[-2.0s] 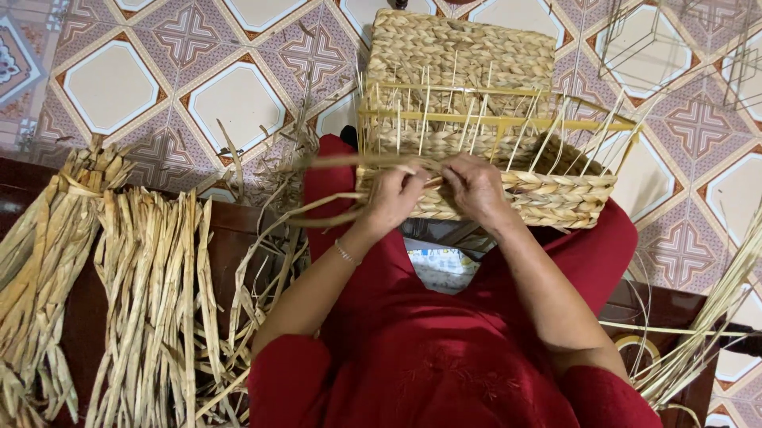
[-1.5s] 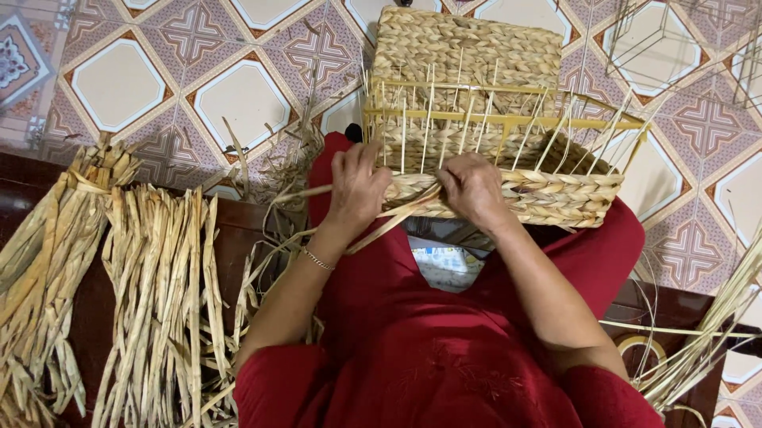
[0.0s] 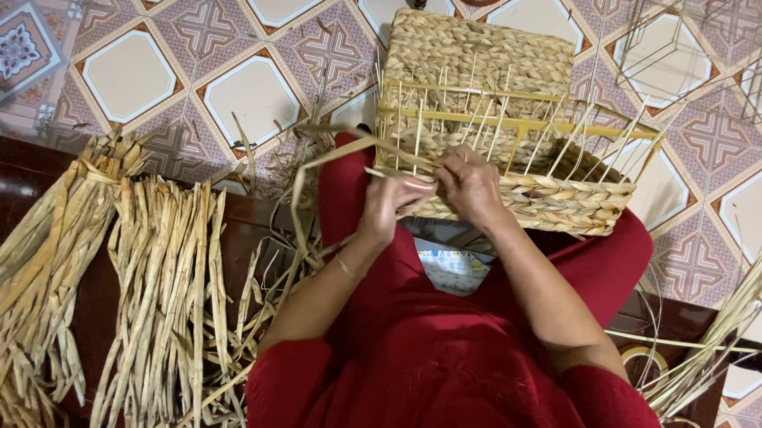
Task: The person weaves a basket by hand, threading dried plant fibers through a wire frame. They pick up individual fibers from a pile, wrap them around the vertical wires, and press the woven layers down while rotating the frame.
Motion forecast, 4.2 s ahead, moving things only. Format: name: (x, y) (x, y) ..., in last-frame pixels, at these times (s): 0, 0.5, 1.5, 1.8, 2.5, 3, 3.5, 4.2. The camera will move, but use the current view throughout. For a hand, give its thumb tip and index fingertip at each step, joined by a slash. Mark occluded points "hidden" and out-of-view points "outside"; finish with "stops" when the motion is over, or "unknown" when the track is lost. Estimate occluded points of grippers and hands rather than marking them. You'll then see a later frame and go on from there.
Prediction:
partly woven basket on wire frame: (510, 163) (510, 162) (504, 164) (502, 163) (499, 166) (493, 163) (492, 162) (487, 158)
bunch of dried weaving strands: (383, 160) (375, 192) (367, 193) (363, 218) (376, 202) (385, 211) (385, 208) (371, 218)
single dried fiber strand: hidden hidden hidden hidden hidden hidden (279, 234) (283, 201)
left hand: (399, 178)/(418, 184) (388, 187)/(384, 183) (407, 167)/(409, 157) (425, 184)/(417, 187) (374, 186)/(370, 183) (276, 282)/(279, 287) (271, 239)/(266, 237) (271, 195)/(274, 191)

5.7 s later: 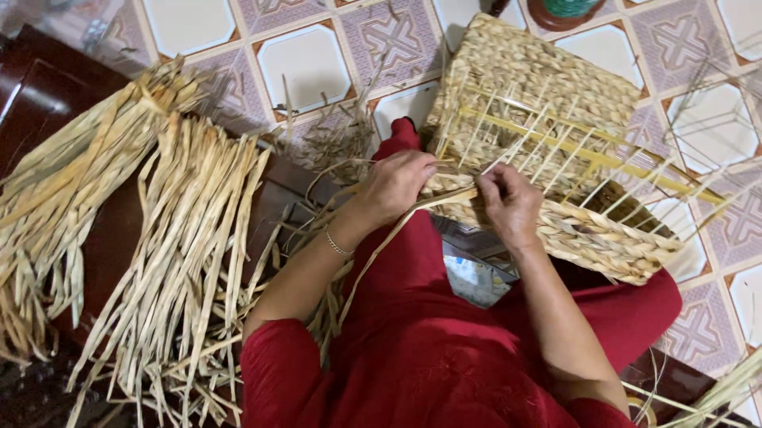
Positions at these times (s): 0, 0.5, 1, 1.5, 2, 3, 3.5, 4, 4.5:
partly woven basket on wire frame: (566, 184) (572, 168) (573, 172) (570, 174) (571, 176) (581, 177) (582, 180) (588, 177) (583, 182)
bunch of dried weaving strands: (417, 190) (412, 165) (410, 161) (410, 167) (431, 141) (424, 151) (420, 176) (420, 162) (413, 146)
single dried fiber strand: (363, 164) (383, 157) (387, 150) (381, 164) hidden hidden hidden hidden hidden
left hand: (431, 170)/(433, 160) (467, 169)/(468, 160) (459, 181)/(466, 172) (408, 162)/(402, 161) (456, 158)/(459, 145) (427, 156)/(441, 165) (429, 163)/(427, 157) (431, 198)/(419, 176) (441, 139)/(443, 132)
right hand: (483, 176)/(488, 171) (479, 183)/(484, 187) (484, 160)/(496, 155) (461, 188)/(461, 166) (475, 172)/(473, 170) (471, 159)/(479, 149) (482, 159)/(484, 170) (473, 150)/(472, 155) (457, 163)/(462, 161)

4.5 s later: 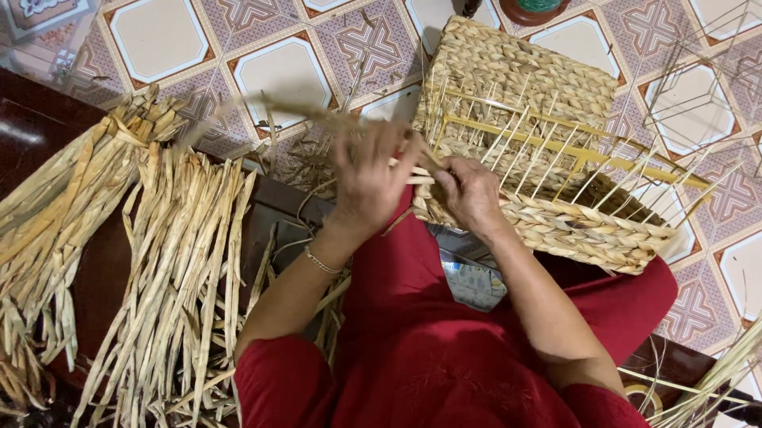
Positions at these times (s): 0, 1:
bunch of dried weaving strands: (387, 160) (414, 174)
left hand: (412, 153)/(413, 146) (440, 152)/(451, 135)
right hand: (434, 172)/(439, 170) (419, 177)/(434, 168)

